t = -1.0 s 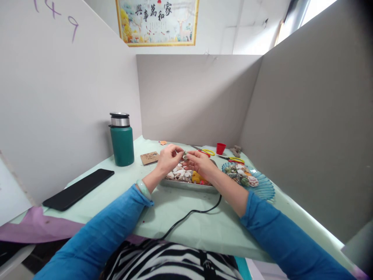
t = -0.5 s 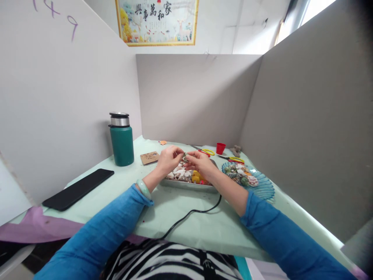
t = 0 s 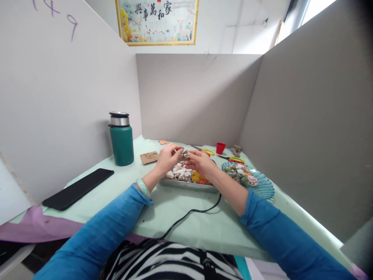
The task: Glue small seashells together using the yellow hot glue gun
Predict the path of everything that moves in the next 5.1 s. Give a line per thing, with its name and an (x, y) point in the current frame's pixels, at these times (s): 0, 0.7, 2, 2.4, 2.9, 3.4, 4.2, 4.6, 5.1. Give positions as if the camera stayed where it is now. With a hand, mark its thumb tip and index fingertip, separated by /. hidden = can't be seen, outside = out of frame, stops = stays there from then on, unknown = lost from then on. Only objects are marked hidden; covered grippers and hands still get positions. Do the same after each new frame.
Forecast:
left hand: (182, 149)/(183, 150) (187, 155)/(184, 150) (190, 162)/(186, 155) (190, 162)/(187, 155) (190, 161)/(187, 156) (190, 161)/(188, 155) (189, 161)/(188, 155) (190, 159)/(189, 151) (190, 158)/(190, 151)

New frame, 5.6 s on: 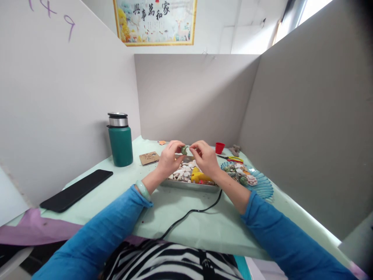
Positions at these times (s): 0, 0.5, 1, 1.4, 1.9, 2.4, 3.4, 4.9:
green seashell ornament: (185, 150) (183, 151) (186, 150) (187, 153) (185, 155) (183, 155) (186, 154) (188, 158)
left hand: (184, 155)/(186, 147) (181, 155)/(185, 149) (184, 159)/(186, 146) (187, 159)/(186, 150) (188, 160)/(186, 153) (185, 157)/(185, 153) (187, 158)/(186, 152) (188, 154)/(187, 159)

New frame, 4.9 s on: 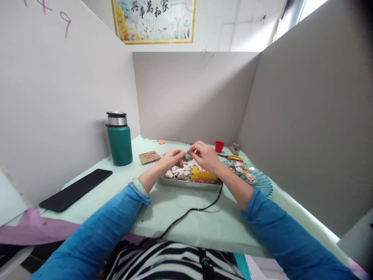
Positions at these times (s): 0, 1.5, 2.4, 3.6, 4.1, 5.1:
green seashell ornament: (188, 156) (183, 157) (186, 157) (184, 150) (186, 152) (240, 176)
left hand: (187, 152)/(187, 158) (183, 152)/(182, 153) (184, 157)/(185, 158) (182, 147)/(183, 152) (184, 152)/(184, 153) (187, 155)/(184, 158)
right hand: (191, 152)/(191, 154) (189, 155)/(189, 157) (189, 154)/(188, 157) (188, 152)/(189, 150) (185, 156)/(187, 151) (245, 180)/(241, 175)

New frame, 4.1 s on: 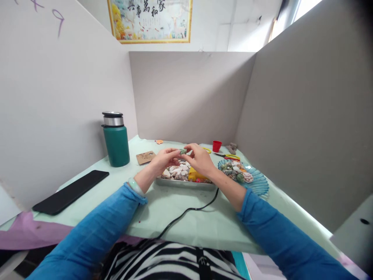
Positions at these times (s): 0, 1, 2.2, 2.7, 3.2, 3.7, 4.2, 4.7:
green seashell ornament: (183, 152) (237, 175) (237, 178) stops
right hand: (183, 155)/(184, 150) (241, 179)/(238, 174) (238, 179)/(238, 177) (239, 180)/(237, 177) (240, 176)/(239, 177) (239, 182)/(236, 178) (240, 179)/(237, 177) (241, 175)/(236, 173)

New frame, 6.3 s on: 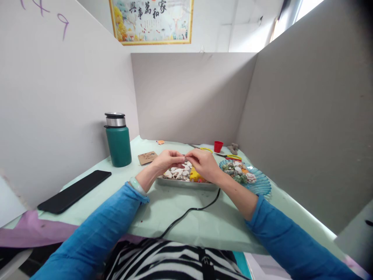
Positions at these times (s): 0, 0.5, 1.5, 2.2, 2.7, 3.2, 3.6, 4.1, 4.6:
yellow hot glue gun: (196, 176) (197, 174) (202, 148) (200, 154) (200, 174) stops
left hand: (187, 160)/(184, 160) (185, 168)/(188, 168) (174, 163)/(177, 162) (178, 167)/(178, 164) (178, 159)/(178, 156) (182, 164)/(183, 164) (179, 168)/(181, 169) (176, 163)/(179, 163) (175, 178)/(178, 179)
right hand: (188, 158)/(186, 160) (201, 180)/(204, 174) (198, 157)/(202, 157) (197, 161)/(197, 162) (204, 178)/(203, 173) (193, 162)/(196, 166) stops

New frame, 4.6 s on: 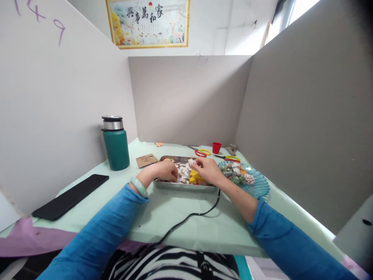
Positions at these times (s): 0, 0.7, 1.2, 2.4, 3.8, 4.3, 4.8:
small brownish seashell: hidden hidden hidden (177, 164) (187, 163) stops
left hand: (174, 181)/(177, 181) (175, 178)/(175, 177) (172, 177)/(174, 177) (180, 163)/(178, 165) (184, 165)/(187, 165) (182, 163)/(187, 160) (183, 163)/(187, 162)
right hand: (192, 164)/(195, 168) (191, 164)/(194, 168) (191, 165)/(194, 169) (190, 168)/(192, 170) (191, 164)/(190, 166) (190, 160)/(191, 162) (191, 160)/(192, 160)

